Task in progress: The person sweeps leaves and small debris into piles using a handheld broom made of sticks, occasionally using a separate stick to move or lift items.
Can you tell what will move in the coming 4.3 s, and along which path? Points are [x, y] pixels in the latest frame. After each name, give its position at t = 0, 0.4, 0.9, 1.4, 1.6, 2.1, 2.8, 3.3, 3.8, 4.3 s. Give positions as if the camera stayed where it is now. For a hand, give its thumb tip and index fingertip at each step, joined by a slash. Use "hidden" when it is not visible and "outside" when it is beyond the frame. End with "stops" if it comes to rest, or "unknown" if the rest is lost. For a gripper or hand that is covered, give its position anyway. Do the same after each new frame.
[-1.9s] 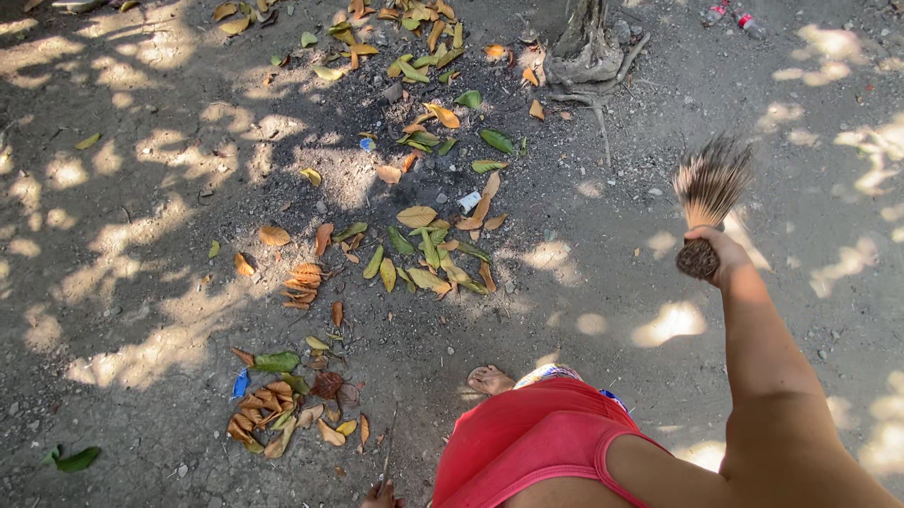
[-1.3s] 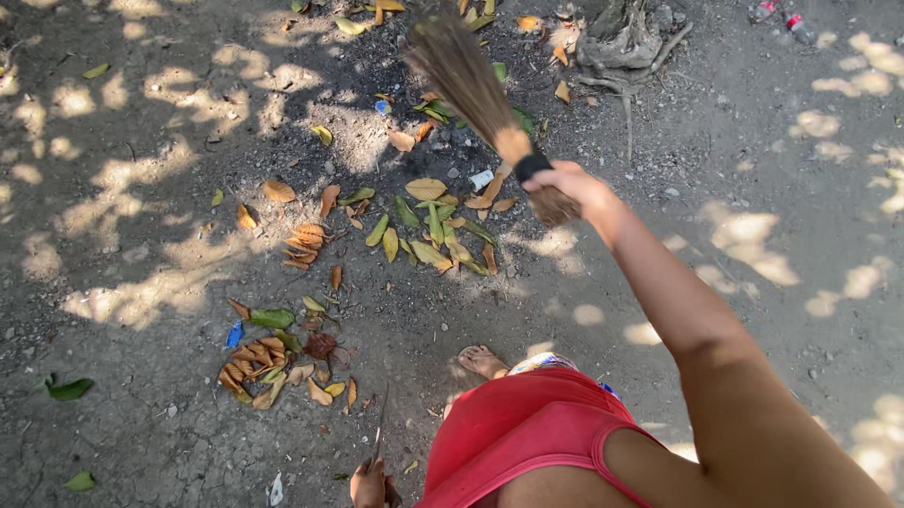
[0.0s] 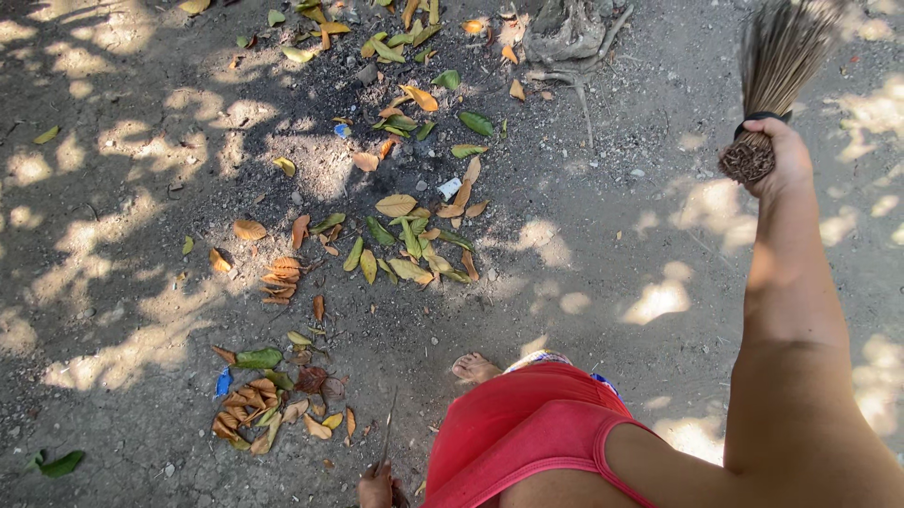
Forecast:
stick broom: [774, 85] [719, 34] [558, 152] [505, 275] [437, 252] [394, 313] [352, 378] [335, 431] outside [205, 461]
thin wooden stick: [387, 437] [403, 454] [401, 452] outside outside outside outside outside outside outside
left hand: [390, 453]/[388, 455] [397, 448]/[398, 455] [408, 479]/[403, 478] outside outside outside outside outside outside outside
right hand: [752, 121]/[754, 121] [718, 66]/[720, 66] [587, 197]/[587, 199] [496, 282]/[500, 289] [435, 262]/[438, 267] [434, 304]/[440, 307] [415, 383]/[428, 389] [347, 403]/[356, 402] outside [252, 476]/[260, 473]

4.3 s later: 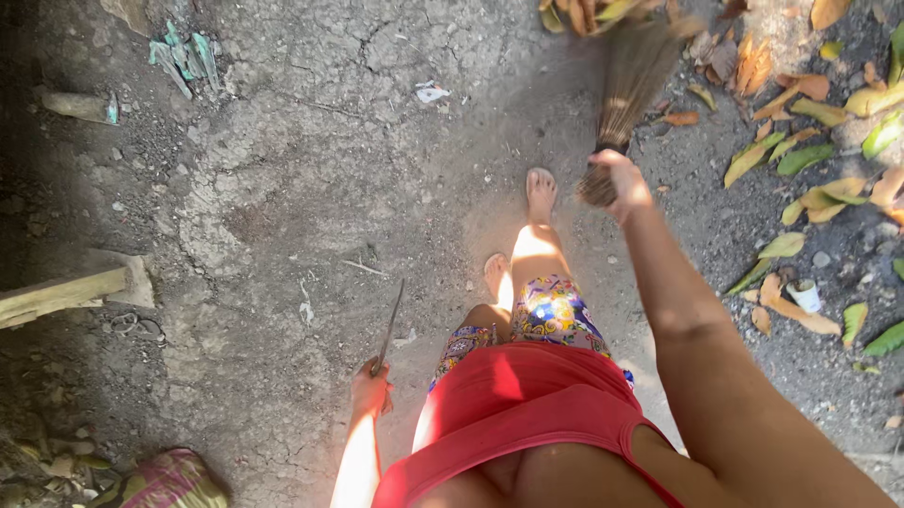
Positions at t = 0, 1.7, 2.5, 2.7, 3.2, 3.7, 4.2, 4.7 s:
stick broom: [629, 96] outside outside outside outside outside outside outside
thin wooden stick: [388, 333] [314, 18] outside outside outside outside outside outside
left hand: [388, 361]/[379, 352] [311, 45]/[302, 52] outside outside outside outside outside outside
right hand: [595, 157]/[593, 164] outside outside outside outside outside outside outside

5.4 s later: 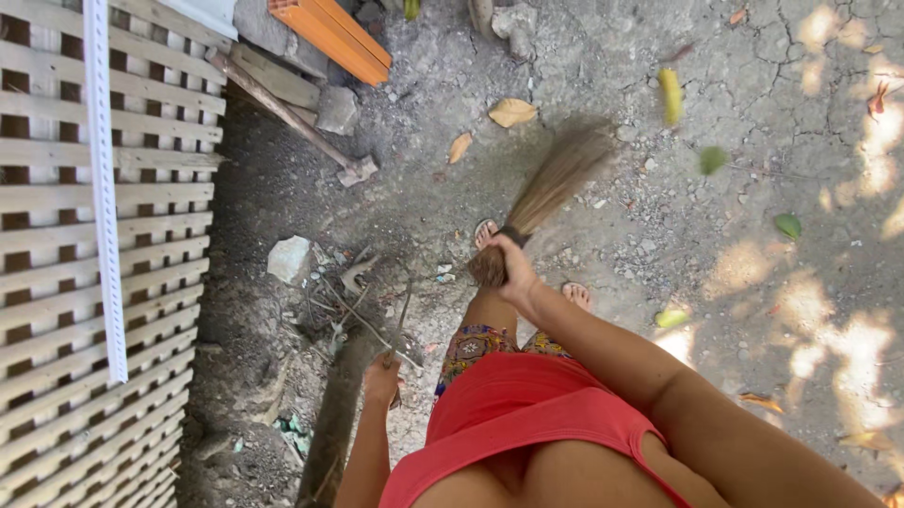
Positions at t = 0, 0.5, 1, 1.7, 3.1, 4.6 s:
stick broom: [544, 195] [493, 144] [602, 101] [437, 51] outside outside
thin wooden stick: [398, 327] [347, 288] [357, 174] outside outside outside
long yellow leaf: [670, 96] [710, 67] stops
left hand: [400, 358]/[394, 353] [348, 314]/[340, 308] [351, 214]/[344, 206] [380, 3]/outside [287, 25]/[285, 19] outside
right hand: [495, 237]/[486, 235] [470, 166]/[467, 176] [551, 108]/[547, 113] [462, 108]/[476, 116] outside/[327, 25] [618, 24]/[605, 40]

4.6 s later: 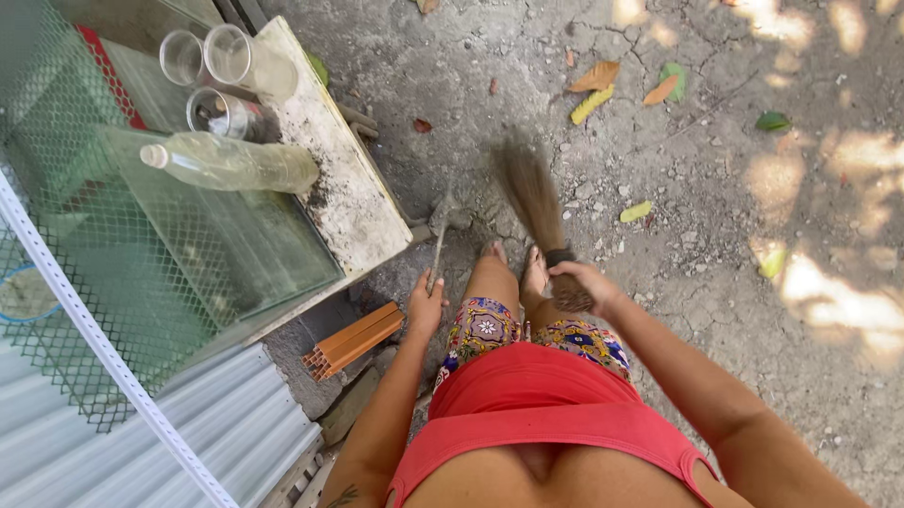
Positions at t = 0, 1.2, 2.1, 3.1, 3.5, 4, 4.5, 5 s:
stick broom: [540, 219] [643, 18] outside outside outside outside outside outside
thin wooden stick: [438, 250] [407, 119] [360, 37] [304, 9] [295, 27] [277, 51] [284, 72] [281, 5]
left hand: [441, 280]/[429, 268] [407, 149]/[401, 148] [373, 55]/[362, 62] [315, 14]/[307, 30] [311, 22]/[305, 43] [294, 30]/[305, 48] [293, 55]/[309, 63] outside/[311, 3]
right hand: [552, 269]/[551, 273] [634, 72]/[631, 83] outside outside outside outside outside outside

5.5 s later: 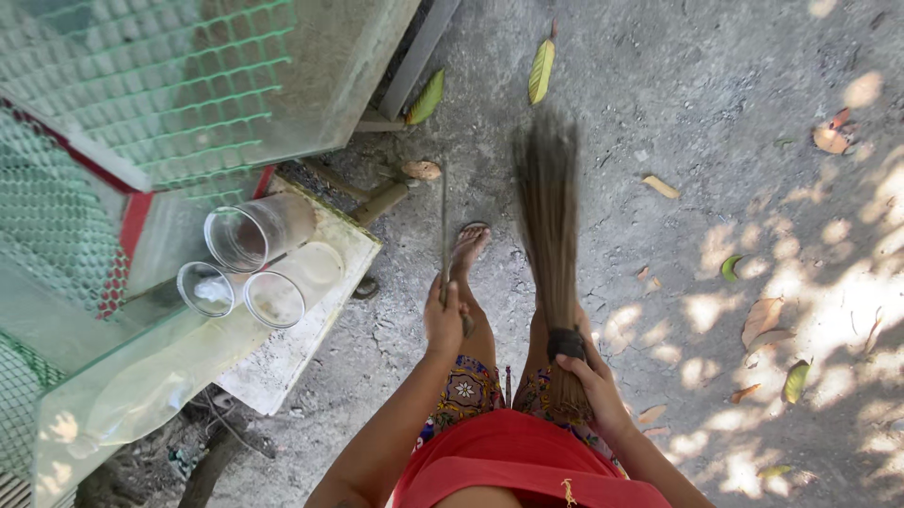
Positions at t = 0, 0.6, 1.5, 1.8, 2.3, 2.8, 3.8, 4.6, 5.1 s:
stick broom: [555, 261] [420, 246] [445, 289] [489, 279] [623, 272] [674, 326] [649, 55] outside [852, 127]
thin wooden stick: [445, 243] [418, 249] [376, 257] [389, 252] [443, 245] [512, 237] [521, 46] outside outside
long green leaf: [425, 97] [505, 155] [531, 184] [531, 184] [531, 184] hidden hidden hidden hidden
left hand: [454, 286]/[448, 272] [407, 305]/[402, 290] [376, 311]/[365, 292] [381, 304]/[374, 283] [423, 295]/[419, 273] [496, 281]/[486, 259] [506, 97]/[494, 85] outside outside
right hand: [564, 360]/[567, 334] [398, 301]/[398, 295] [451, 347]/[442, 351] [488, 325]/[476, 326] [619, 326]/[614, 320] [659, 378]/[639, 368] [638, 139]/[618, 148] outside/[675, 1] [829, 178]/[805, 175]

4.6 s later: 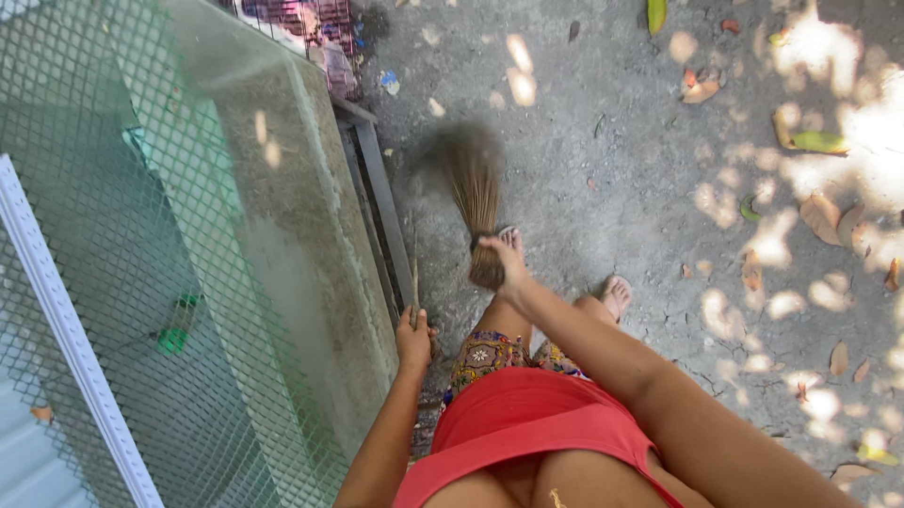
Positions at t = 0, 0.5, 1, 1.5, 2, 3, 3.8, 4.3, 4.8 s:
stick broom: [476, 205] [646, 204] [500, 125] [758, 79] outside outside outside outside outside
thin wooden stick: [415, 279] [422, 239] [430, 198] [435, 126] [435, 48] outside outside outside outside
left hand: [421, 309]/[412, 304] [426, 277]/[418, 270] [429, 231]/[423, 225] [436, 159]/[425, 156] [441, 71]/[425, 69] outside outside outside outside
right hand: [486, 240]/[497, 235] [665, 238]/[654, 241] [515, 152]/[508, 164] [759, 88]/[743, 95] outside/[680, 4] outside outside outside outside

